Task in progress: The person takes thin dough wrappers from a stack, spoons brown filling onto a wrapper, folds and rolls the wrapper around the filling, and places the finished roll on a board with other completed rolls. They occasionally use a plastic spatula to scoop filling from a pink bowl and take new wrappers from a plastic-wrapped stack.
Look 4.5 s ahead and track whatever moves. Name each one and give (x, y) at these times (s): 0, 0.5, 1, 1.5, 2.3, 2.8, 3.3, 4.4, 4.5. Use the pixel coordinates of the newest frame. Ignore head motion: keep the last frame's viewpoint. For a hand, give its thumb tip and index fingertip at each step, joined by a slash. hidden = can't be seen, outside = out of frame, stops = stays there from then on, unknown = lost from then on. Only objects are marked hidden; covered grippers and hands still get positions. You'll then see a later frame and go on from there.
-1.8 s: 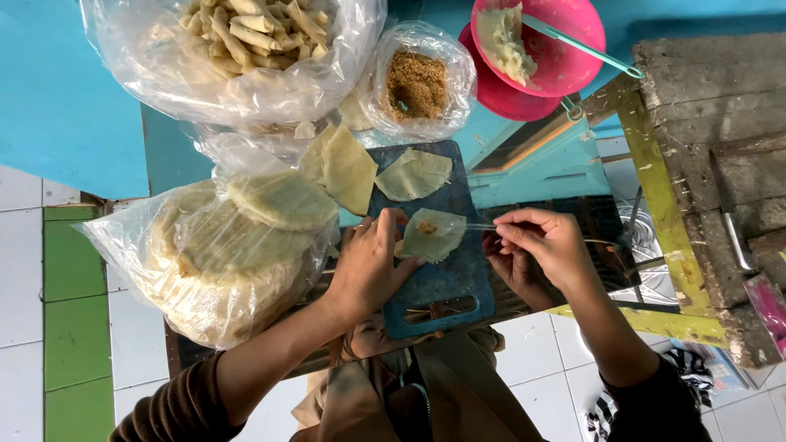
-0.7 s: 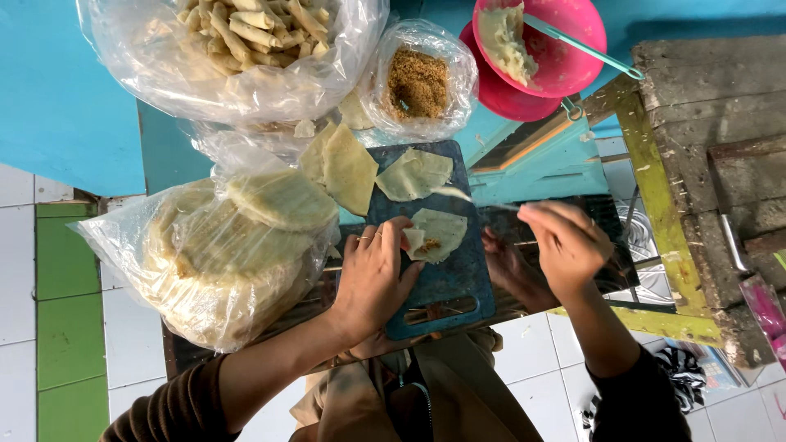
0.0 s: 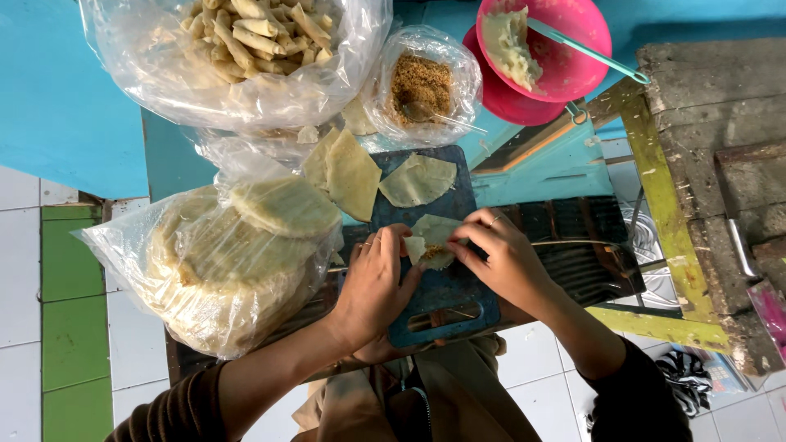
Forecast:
left hand: (419, 268)/(407, 234) (409, 263)/(411, 241) (418, 270)/(421, 247) (419, 278)/(436, 254) (414, 276)/(431, 255) (417, 258)/(417, 250) (421, 252)/(412, 246) (424, 247)/(415, 242) (423, 241)/(414, 236)
right hand: (451, 245)/(457, 233) (430, 257)/(431, 230) (437, 247)/(440, 226) (458, 239)/(471, 229) (454, 266)/(443, 244) (437, 281)/(435, 253) (432, 247)/(442, 223) (441, 249)/(443, 235) (440, 241)/(442, 230)

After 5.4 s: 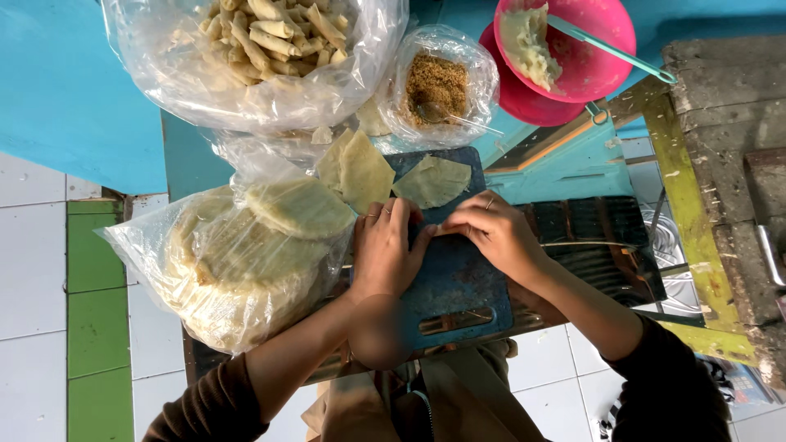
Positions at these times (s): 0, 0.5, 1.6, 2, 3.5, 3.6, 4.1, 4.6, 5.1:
small clear plastic spoon: (459, 119) (459, 119) (459, 119) (456, 117) (465, 168) (466, 178) (461, 190) (456, 110) (457, 121)
thin dough wrapper: (436, 230) (446, 213) hidden hidden hidden hidden hidden hidden hidden
left hand: (430, 230)/(414, 219) (408, 219)/(391, 189) (405, 173)/(395, 157) (417, 173)/(408, 164) (426, 199)/(404, 168) (416, 195)/(401, 167) (407, 191)/(401, 159) (423, 209)/(404, 164) (430, 211)/(405, 178)
right hand: (456, 226)/(453, 216) (460, 210)/(449, 200) (462, 229)/(438, 221) (496, 130)/(492, 121) (494, 171)/(492, 165) (494, 179)/(493, 171) (487, 206)/(484, 198) (468, 135)/(480, 121) (473, 148)/(494, 121)

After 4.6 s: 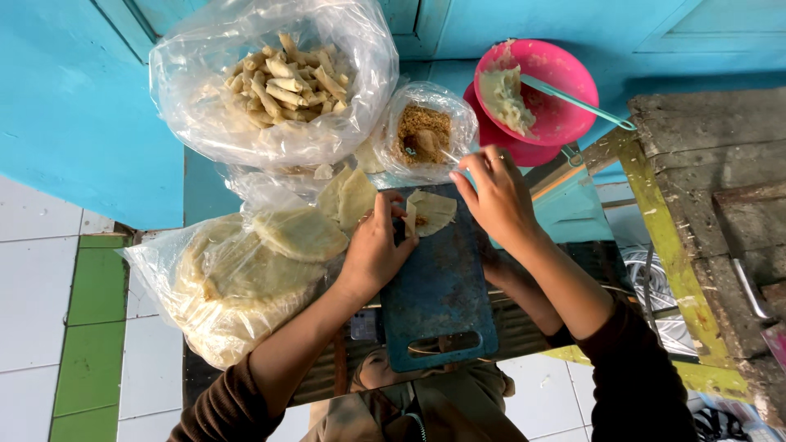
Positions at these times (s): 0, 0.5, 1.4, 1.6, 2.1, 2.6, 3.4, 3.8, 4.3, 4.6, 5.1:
small clear plastic spoon: (443, 152) (444, 161) (442, 152) (449, 148) (453, 207) (453, 212) (447, 212) (447, 211) (443, 159) stops
left hand: (415, 240)/(397, 198) (421, 242)/(398, 211) (417, 230)/(406, 213) (421, 241)/(406, 214) (411, 232)/(403, 214) (403, 227)/(395, 220) (395, 227)/(386, 203) (394, 229)/(389, 204) (410, 234)/(406, 203) (411, 231)/(413, 214) (417, 234)/(423, 222)
right hand: (454, 173)/(465, 162) (460, 185)/(477, 161) (465, 153)/(461, 145) (479, 150)/(475, 143) (493, 210)/(488, 202) (496, 211)/(489, 204) (488, 210)/(481, 204) (494, 208)/(486, 202) (463, 183)/(469, 164) (444, 211)/(459, 196) (441, 211)/(451, 186)

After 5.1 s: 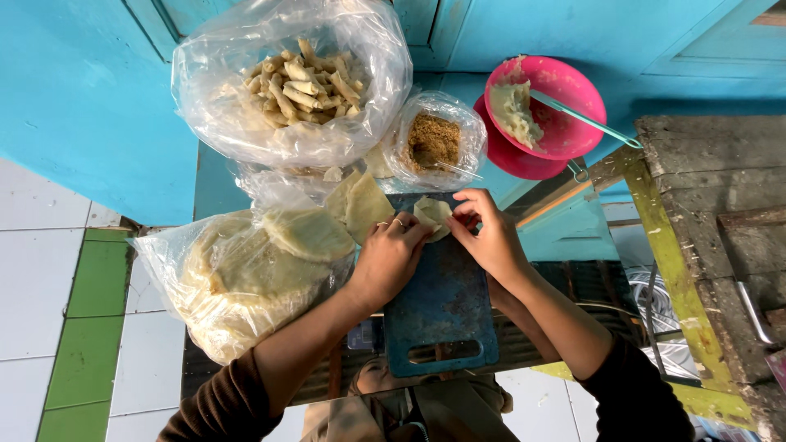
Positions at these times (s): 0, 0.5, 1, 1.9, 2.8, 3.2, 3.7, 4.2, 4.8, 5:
thin dough wrapper: (431, 217) (426, 214) (424, 217) (418, 213) (423, 213) (422, 211) (422, 209) (422, 224) (432, 237) (431, 232)
left hand: (421, 240)/(429, 229) (415, 249)/(426, 230) (414, 239)/(420, 227) (411, 223)/(406, 208) (416, 218)/(403, 212) (417, 215)/(409, 213) (420, 216)/(410, 207) (421, 226)/(411, 222) (422, 234)/(411, 230) (422, 222)/(417, 221)
right hand: (447, 219)/(457, 195) (443, 236)/(439, 207) (438, 238)/(429, 207) (422, 222)/(430, 202) (431, 220)/(441, 210) (429, 218)/(429, 209) (426, 216)/(428, 204) (436, 227)/(437, 219) (442, 239)/(440, 231) (444, 248)/(437, 228)

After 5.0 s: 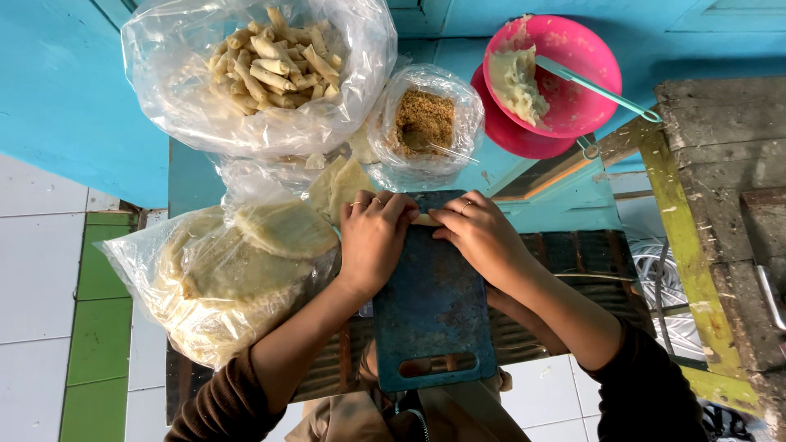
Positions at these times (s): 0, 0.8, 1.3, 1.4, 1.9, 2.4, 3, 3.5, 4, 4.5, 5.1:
thin dough wrapper: (425, 219) (428, 207) (429, 197) (430, 197) (425, 204) (426, 205) (422, 206) (412, 196) (415, 198) (414, 199) (420, 204)
left hand: (414, 209)/(409, 208) (415, 213)/(414, 201) (416, 203)/(415, 189) (422, 206)/(410, 178) (430, 214)/(434, 192) (432, 216)/(428, 183) (428, 214)/(416, 196) (415, 200)/(413, 182) (418, 204)/(414, 183) (417, 204)/(413, 185) (424, 213)/(419, 193)
right hand: (439, 235)/(432, 214) (441, 207)/(436, 196) (441, 206)/(450, 181) (443, 206)/(450, 178) (438, 216)/(449, 191) (434, 228)/(435, 193) (456, 215)/(432, 201) (460, 212)/(430, 204) (467, 215)/(438, 206) (451, 216)/(437, 201) (441, 219)/(434, 199)

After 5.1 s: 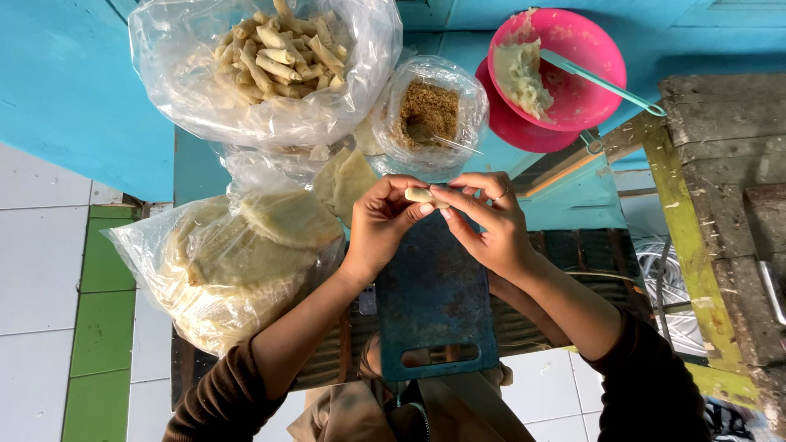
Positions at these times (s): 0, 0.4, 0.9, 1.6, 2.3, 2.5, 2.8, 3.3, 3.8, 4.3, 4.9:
thin dough wrapper: (424, 196) (423, 197) (434, 201) (426, 193) (426, 197) (426, 198) (428, 199) (440, 198) (346, 31) (320, 19) (320, 19)
bunch of cut dough wrappers: (345, 179) (345, 179) (345, 179) (345, 179) (345, 179) (345, 179) (345, 179) (345, 179) (345, 179) (355, 198) (350, 177)
left hand: (427, 206)/(423, 185) (429, 205)/(424, 187) (432, 209)/(430, 191) (425, 203)/(421, 185) (426, 206)/(421, 186) (428, 209)/(422, 189) (427, 209)/(422, 189) (439, 210)/(432, 164) (377, 303)/(370, 275) (296, 329)/(283, 324) (321, 332)/(313, 323)
right hand: (445, 211)/(437, 191) (447, 210)/(439, 198) (462, 210)/(443, 196) (474, 205)/(444, 201) (446, 212)/(447, 198) (453, 211)/(448, 207) (452, 207)/(455, 205) (452, 211)/(469, 188) (361, 69)/(368, 19) (376, 178)/(346, 172) (368, 204)/(359, 184)

